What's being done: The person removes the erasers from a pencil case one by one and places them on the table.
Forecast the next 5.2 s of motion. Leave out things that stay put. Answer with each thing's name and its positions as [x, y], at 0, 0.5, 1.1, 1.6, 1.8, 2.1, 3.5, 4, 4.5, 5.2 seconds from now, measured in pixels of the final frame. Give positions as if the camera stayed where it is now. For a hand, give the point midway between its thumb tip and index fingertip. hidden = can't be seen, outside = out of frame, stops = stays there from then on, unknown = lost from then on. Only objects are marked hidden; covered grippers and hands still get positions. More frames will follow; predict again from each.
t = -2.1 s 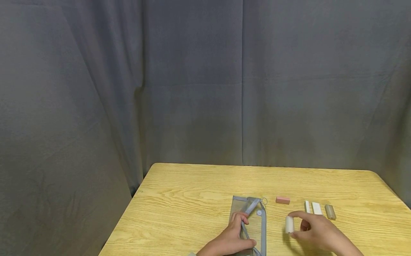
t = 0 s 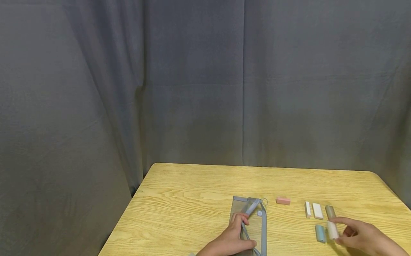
right hand: [326, 224] [329, 227] [331, 229] [329, 229] [328, 228] [325, 221] [278, 219] [266, 226] [259, 231] [255, 241]

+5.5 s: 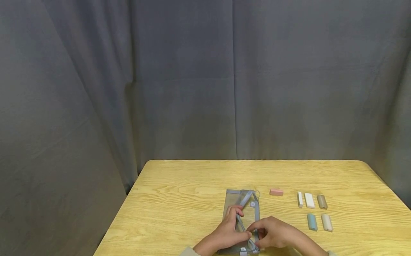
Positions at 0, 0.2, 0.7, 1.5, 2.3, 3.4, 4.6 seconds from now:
black eraser: hidden hidden hidden hidden [249, 226] [266, 213] [275, 204]
right hand: [250, 234] [249, 234] [246, 232] [246, 228] [249, 223] [267, 210] [275, 201]

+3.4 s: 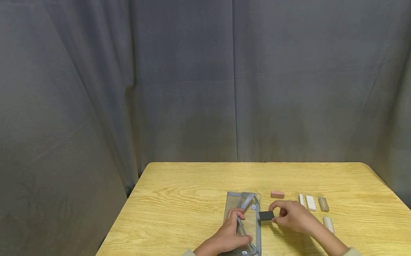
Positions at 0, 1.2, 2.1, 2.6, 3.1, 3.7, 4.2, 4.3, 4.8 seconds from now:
black eraser: [266, 215] [276, 207] stops
right hand: [268, 212] [276, 203] [274, 201] [267, 200] [262, 202] [256, 212] [253, 217] [253, 218] [249, 222]

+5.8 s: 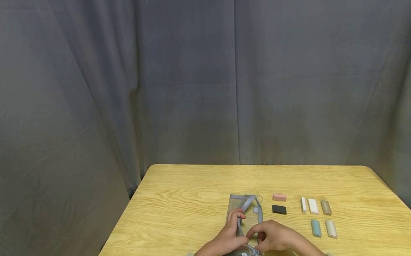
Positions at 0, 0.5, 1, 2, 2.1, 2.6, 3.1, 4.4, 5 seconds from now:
orange and green eraser: hidden hidden hidden [251, 239] [251, 239] [252, 237] [255, 231] [273, 221] [277, 223]
right hand: [249, 238] [246, 239] [245, 238] [251, 232] [251, 233] [253, 231] [258, 224] [275, 217] [279, 219]

